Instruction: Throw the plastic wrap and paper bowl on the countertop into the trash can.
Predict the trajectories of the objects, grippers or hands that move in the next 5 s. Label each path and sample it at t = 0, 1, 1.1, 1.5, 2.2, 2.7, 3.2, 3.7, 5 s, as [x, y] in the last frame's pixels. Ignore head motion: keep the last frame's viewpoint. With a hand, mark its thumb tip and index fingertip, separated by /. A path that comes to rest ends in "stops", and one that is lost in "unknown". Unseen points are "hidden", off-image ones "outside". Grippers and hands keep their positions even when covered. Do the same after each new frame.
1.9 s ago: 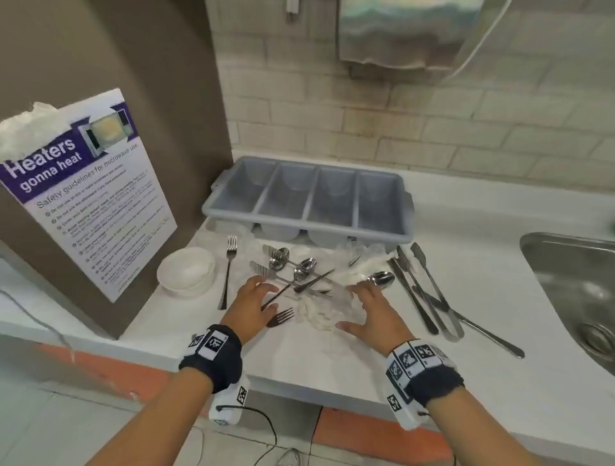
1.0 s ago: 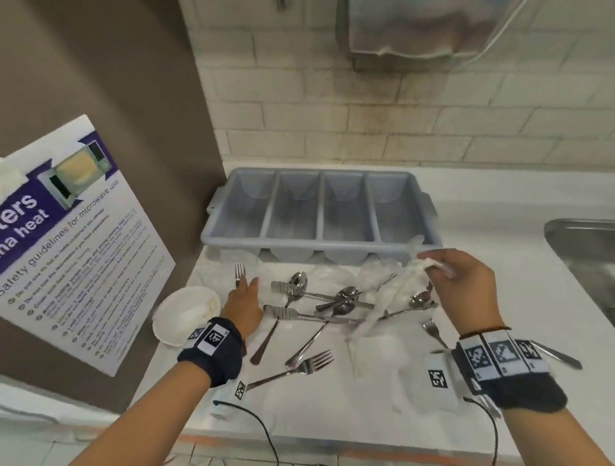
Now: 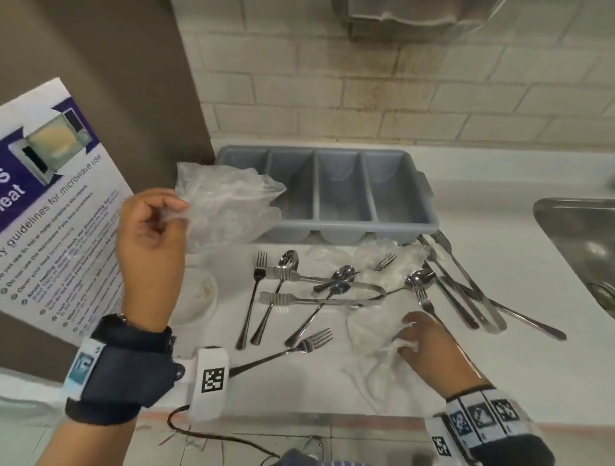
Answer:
white paper bowl: [195, 296] [202, 259] [231, 250] [374, 255] outside outside outside hidden hidden
clear crumpled plastic wrap: [226, 204] [254, 296] [281, 297] [408, 315] outside outside outside hidden hidden
long whitish plastic wrap: [380, 351] [384, 390] [390, 385] [464, 381] outside outside outside hidden hidden
left hand: [179, 217]/[183, 205] [209, 313]/[217, 294] [240, 304]/[250, 288] [364, 305]/[390, 300] outside outside outside unknown
right hand: [402, 345]/[395, 328] [397, 359]/[383, 355] [411, 358]/[397, 355] [540, 404]/[530, 390] outside outside outside unknown

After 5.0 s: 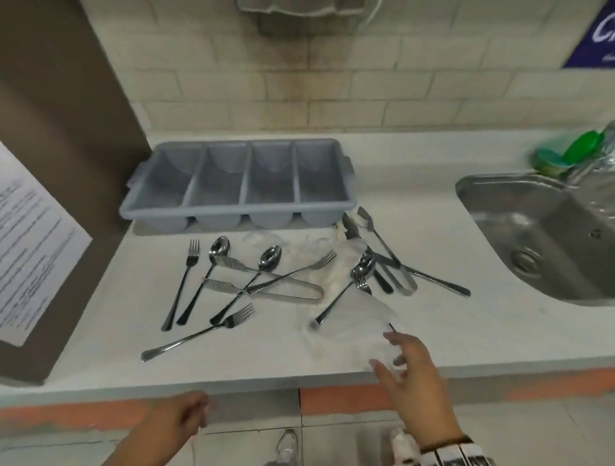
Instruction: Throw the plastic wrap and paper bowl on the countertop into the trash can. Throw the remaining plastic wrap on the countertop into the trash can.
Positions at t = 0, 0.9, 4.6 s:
plastic wrap with white wad: [332, 261] [338, 261] [359, 180]
thin clear plastic sheet: [351, 329] [351, 329] [540, 341]

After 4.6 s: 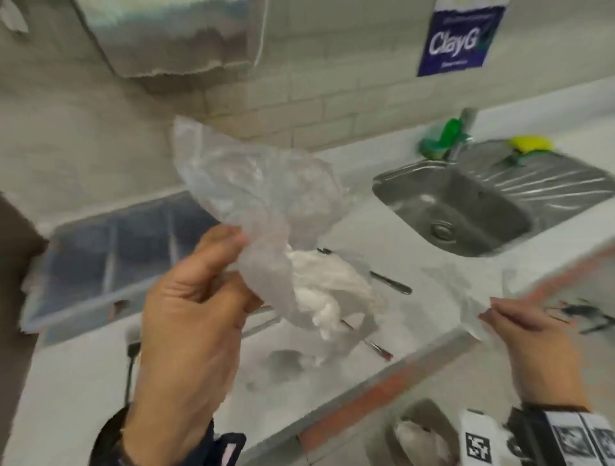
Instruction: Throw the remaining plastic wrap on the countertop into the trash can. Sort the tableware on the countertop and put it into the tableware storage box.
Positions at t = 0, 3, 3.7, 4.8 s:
plastic wrap with white wad: [279, 231] [452, 415] hidden hidden
serrated metal tongs: [211, 336] [211, 336] [211, 336] [173, 275]
metal tongs: [324, 264] [324, 264] [324, 264] [241, 183]

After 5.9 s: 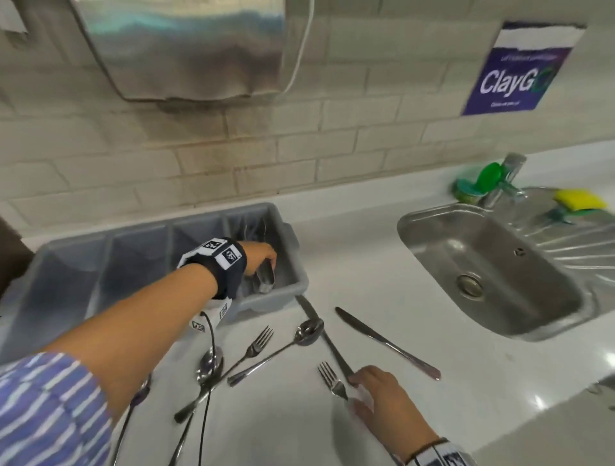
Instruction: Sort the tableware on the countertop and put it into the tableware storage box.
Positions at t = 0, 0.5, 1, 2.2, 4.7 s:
serrated metal tongs: [263, 264] [254, 255] stops
metal fork: outside outside outside [113, 340] [186, 280]
metal fork: [226, 375] [226, 375] [226, 375] [223, 373] [186, 280]
metal fork: [346, 396] [348, 404] [260, 329] [195, 277] [195, 277]
left hand: [252, 267]/[271, 269] [249, 275]/[273, 257] outside [103, 368]/[100, 355] unknown
right hand: [350, 399]/[344, 381] [352, 409]/[363, 416] [272, 341]/[269, 350] [244, 355]/[233, 355] unknown

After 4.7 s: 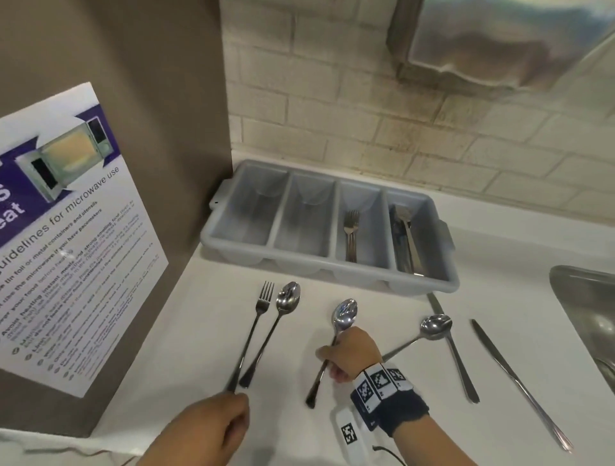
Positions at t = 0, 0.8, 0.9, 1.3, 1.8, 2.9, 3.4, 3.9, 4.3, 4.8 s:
metal fork: [250, 336] [261, 305] [258, 310] [243, 353] [243, 353] [249, 320] [244, 295] [299, 265] [327, 249] [352, 236]
metal spoon: [271, 332] [271, 314] [268, 307] [299, 202] [307, 221] stops
metal spoon: hidden hidden [293, 229] [305, 224] stops
metal spoon: [411, 341] [411, 341] [411, 341] [411, 341] [412, 343] [320, 215] [310, 223] stops

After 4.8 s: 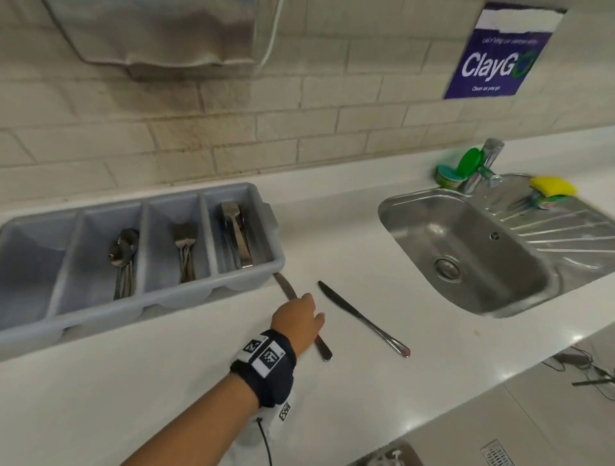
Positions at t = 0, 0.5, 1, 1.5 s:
metal table knife: [303, 315] [238, 310] [141, 302] [19, 275]
metal table knife: [364, 319] [364, 319] [351, 314] [307, 302]

